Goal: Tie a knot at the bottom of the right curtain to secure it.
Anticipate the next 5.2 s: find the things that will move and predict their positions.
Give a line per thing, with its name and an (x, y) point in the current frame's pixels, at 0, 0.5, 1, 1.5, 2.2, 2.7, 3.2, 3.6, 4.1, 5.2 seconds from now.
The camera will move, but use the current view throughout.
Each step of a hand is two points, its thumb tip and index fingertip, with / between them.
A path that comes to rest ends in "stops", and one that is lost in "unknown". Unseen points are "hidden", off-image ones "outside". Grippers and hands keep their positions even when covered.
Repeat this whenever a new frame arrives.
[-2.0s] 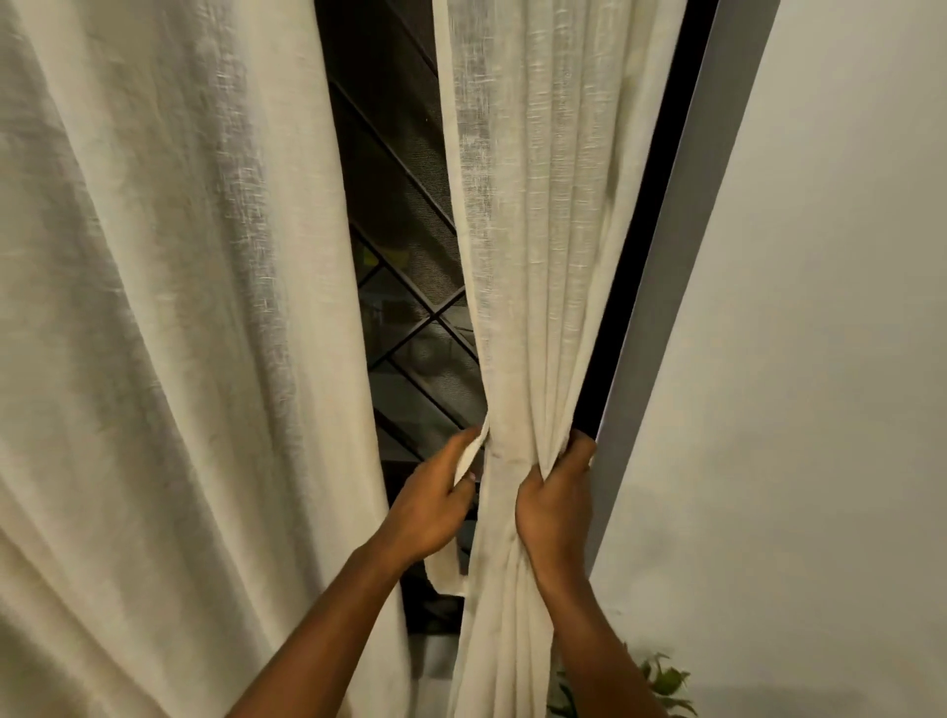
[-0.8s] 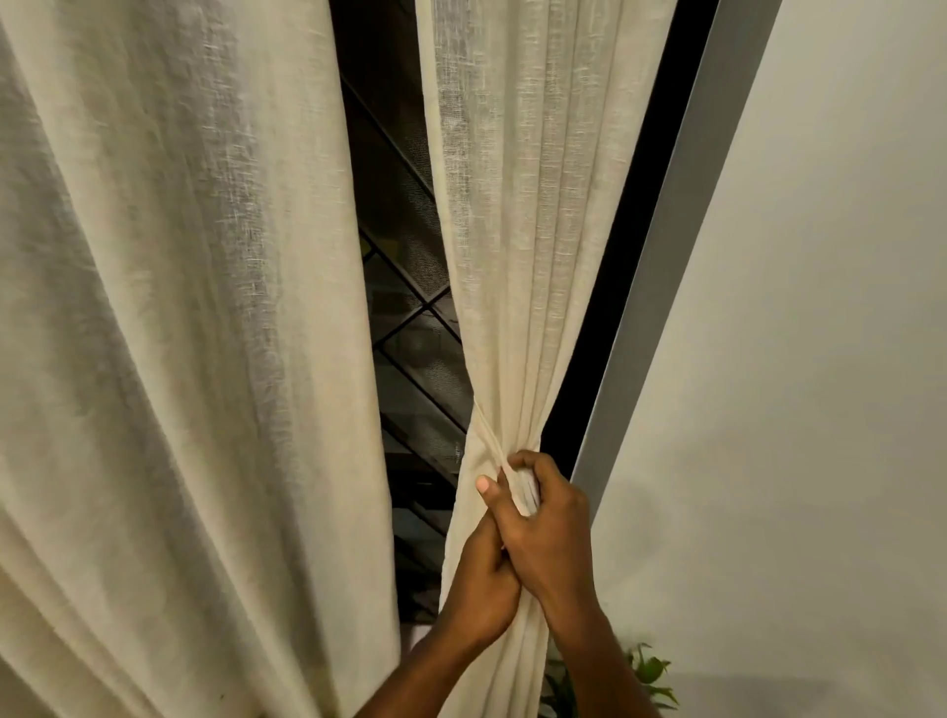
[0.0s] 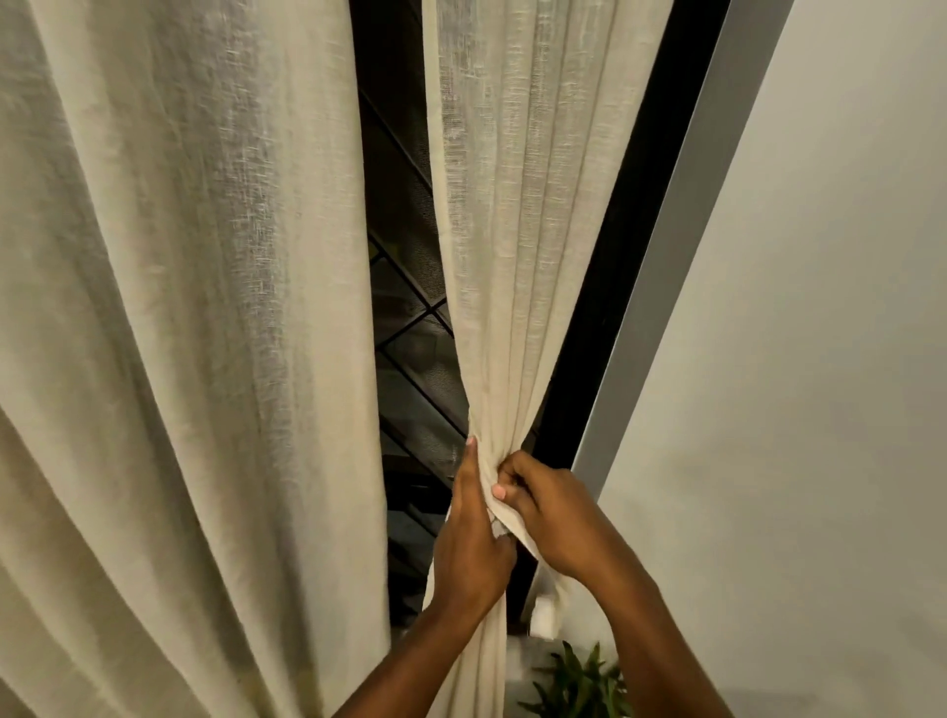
cream linen curtain panel: (503, 378) (510, 382) (531, 382) (511, 391) (513, 390) (498, 381) (509, 386) (507, 384) (520, 385) (517, 385)
cream fabric tieback strip: (512, 518) (526, 468) (531, 461) (493, 478) (507, 496) (498, 475) (507, 463) stops
left hand: (520, 506)/(471, 438) (473, 508)/(477, 466) (514, 511)/(521, 514) (521, 510)/(528, 500) (543, 491)/(470, 417) (515, 471)/(459, 406) (505, 481)/(507, 431) (506, 482)/(511, 433) (510, 485)/(517, 435) (513, 481)/(509, 434)
right hand: (491, 481)/(495, 488) (562, 474)/(563, 482) (569, 449)/(568, 450) (517, 482)/(501, 436) (480, 455)/(515, 410) (488, 484)/(484, 480) (537, 453)/(520, 449) (526, 442)/(518, 445) (502, 449)/(529, 401) (552, 421)/(548, 413)

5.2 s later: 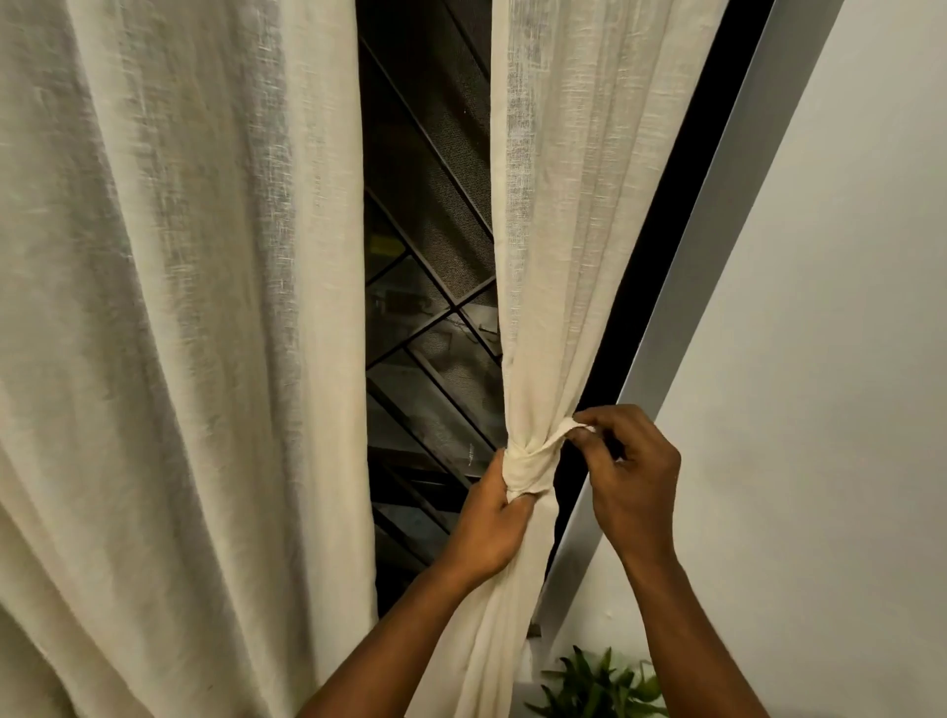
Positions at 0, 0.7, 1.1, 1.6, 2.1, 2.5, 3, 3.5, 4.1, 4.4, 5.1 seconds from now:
cream linen curtain panel: (543, 385) (550, 379) (547, 382) (554, 384) (553, 387) (557, 387) (535, 385) (529, 378) (532, 388) (527, 397) (529, 409)
cream fabric tieback strip: (533, 463) (540, 466) (536, 472) (542, 474) (542, 474) (542, 474) (525, 469) (514, 456) stops
left hand: (536, 481)/(534, 434) (542, 482)/(545, 443) (539, 483)/(540, 443) (551, 490)/(548, 437) (552, 492)/(549, 438) (545, 497)/(549, 457) (535, 492)/(525, 443) (512, 522)/(502, 455) (506, 572)/(492, 498) (476, 567)/(471, 519) (476, 598)/(456, 566)
right hand: (580, 423)/(576, 415) (561, 449)/(550, 434) (562, 472)/(544, 461) (575, 453)/(564, 435) (558, 457)/(542, 442) (560, 469)/(561, 489) (531, 494)/(519, 464) (558, 468)/(565, 428) (491, 545)/(496, 525) (470, 572)/(477, 547) (468, 591)/(479, 570)

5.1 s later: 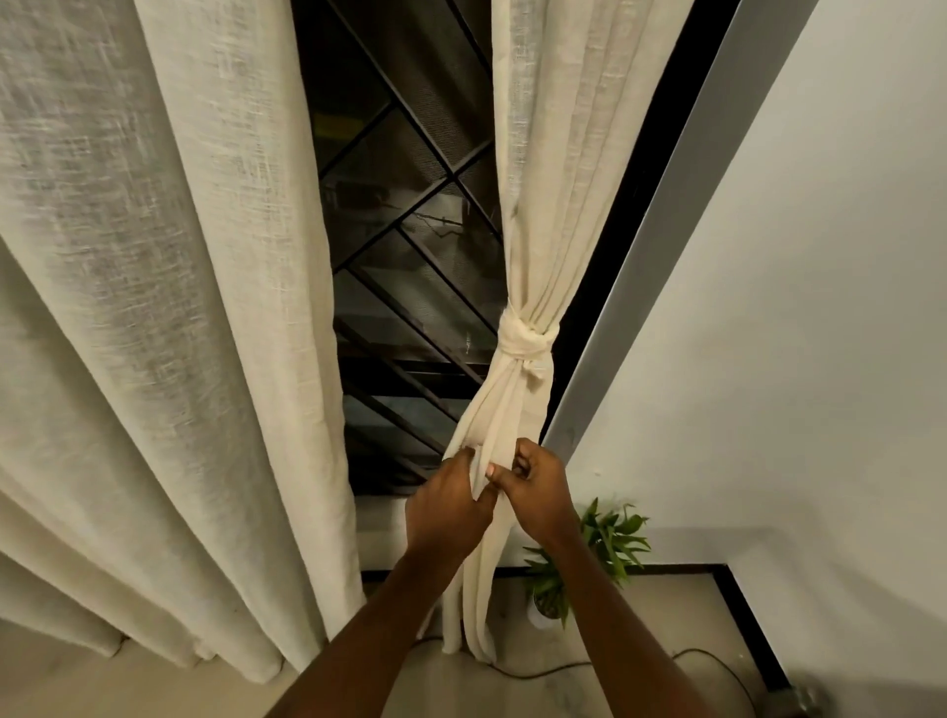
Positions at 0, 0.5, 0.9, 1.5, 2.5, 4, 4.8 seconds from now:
cream linen curtain panel: (539, 289) (514, 357) (524, 376) (526, 381) (531, 365) (534, 363) (514, 385)
left hand: (497, 470)/(473, 445) (383, 437)/(386, 450) (476, 511)/(475, 502) (472, 536)/(470, 516) (446, 496)/(440, 497) (463, 516)/(453, 496) (497, 561)/(475, 541)
right hand: (488, 466)/(496, 447) (600, 428)/(596, 423) (488, 483)/(493, 471) (506, 495)/(512, 480) (574, 490)/(577, 496) (584, 481)/(587, 484) (488, 516)/(494, 519)

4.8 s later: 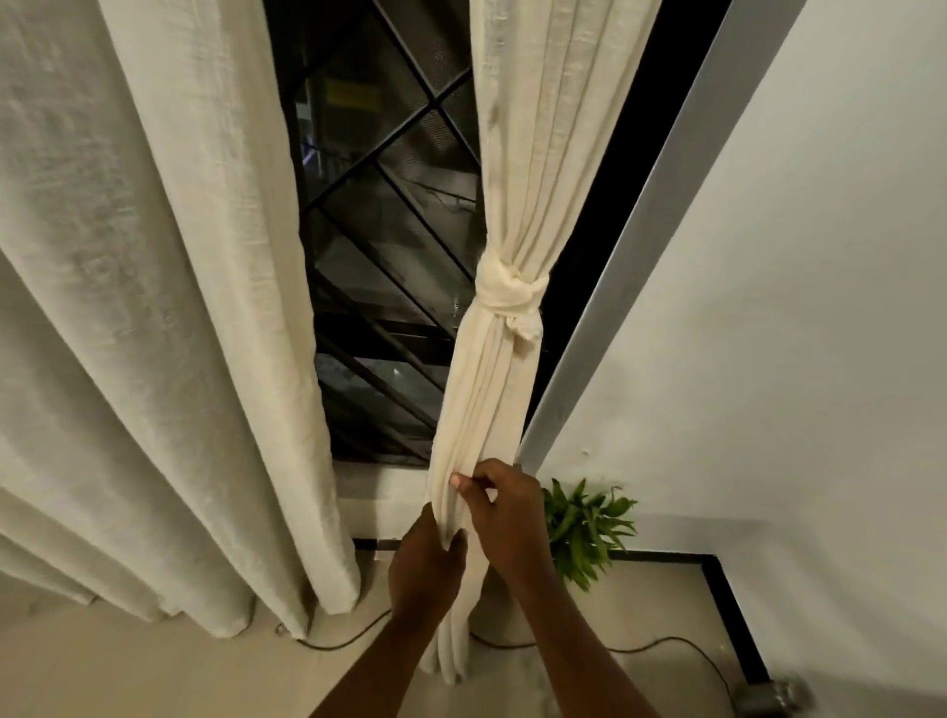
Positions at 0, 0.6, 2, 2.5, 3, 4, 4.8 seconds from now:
cream linen curtain panel: (497, 340) (524, 343) (506, 439) (499, 434) (471, 445) (444, 510) (466, 491)
left hand: (468, 527)/(447, 504) (512, 540)/(488, 511) (520, 491)/(478, 484) (488, 526)/(451, 483) (463, 546)/(458, 544) (434, 588)/(411, 573) (446, 600)/(434, 607)
right hand: (457, 475)/(463, 480) (532, 454)/(545, 440) (478, 444)/(486, 429) (465, 483)/(473, 458) (459, 517)/(460, 506) (462, 562)/(470, 556) (457, 625)/(456, 623)

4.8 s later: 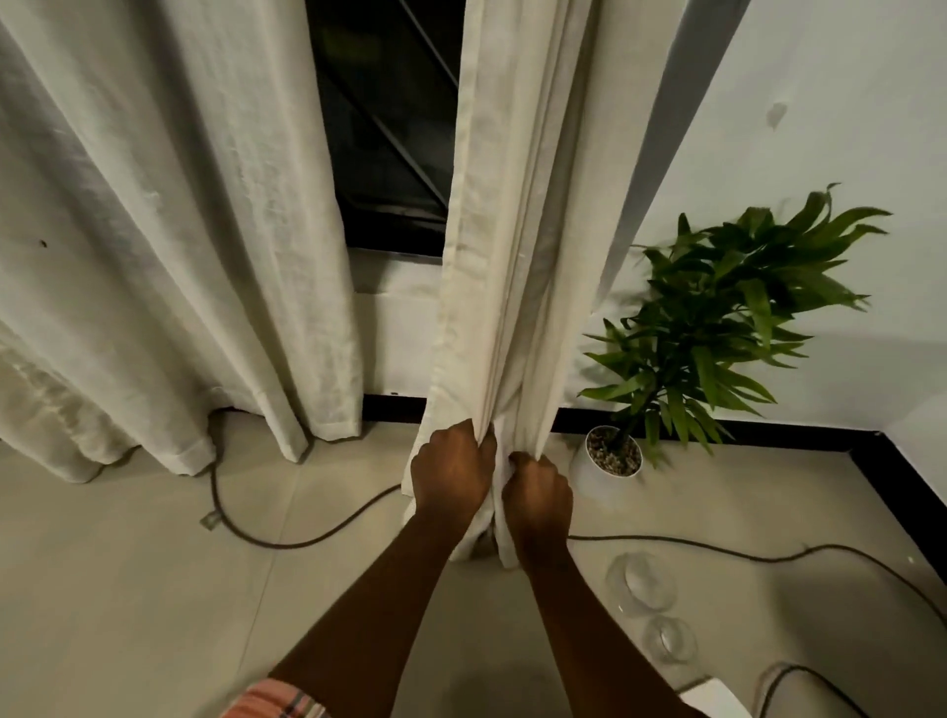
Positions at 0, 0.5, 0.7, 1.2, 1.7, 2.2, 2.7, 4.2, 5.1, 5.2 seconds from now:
cream linen curtain panel: (525, 222) (520, 269) (524, 144) hidden hidden hidden hidden (529, 183) (547, 328) (563, 315)
left hand: (494, 420)/(469, 443) (479, 482)/(460, 505) (489, 455)/(478, 444) outside outside outside unknown
right hand: (510, 487)/(508, 483) (495, 578)/(498, 579) (483, 483)/(474, 491) outside outside unknown

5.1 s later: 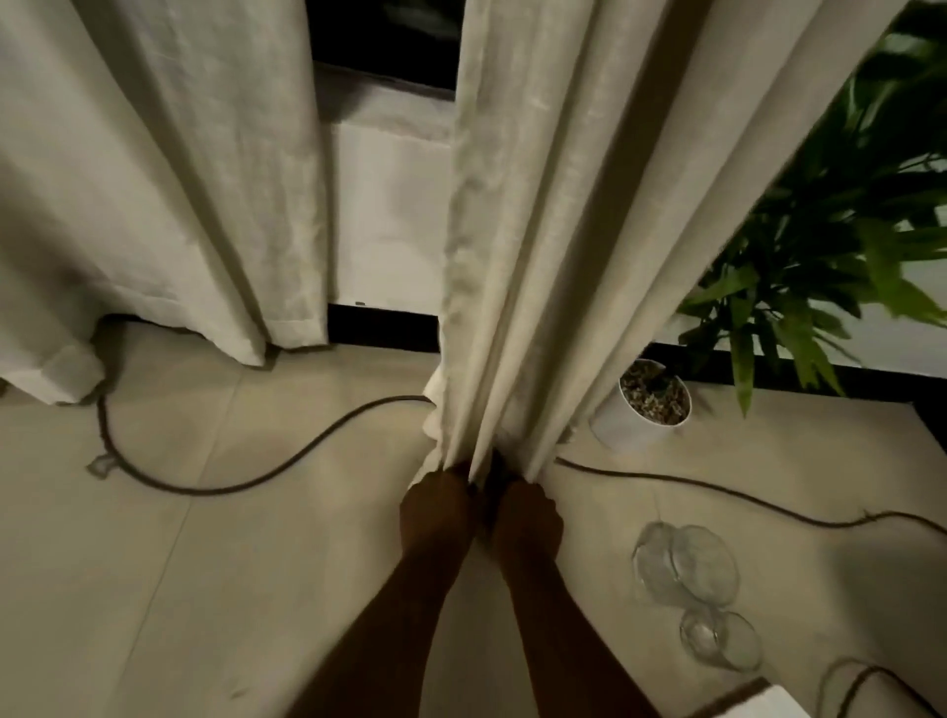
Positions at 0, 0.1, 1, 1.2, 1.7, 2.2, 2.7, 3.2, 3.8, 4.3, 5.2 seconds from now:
cream linen curtain panel: (584, 207) (611, 187) hidden hidden hidden hidden hidden outside (571, 55) (545, 168) outside
left hand: (469, 477)/(466, 477) (465, 480)/(462, 468) outside outside unknown

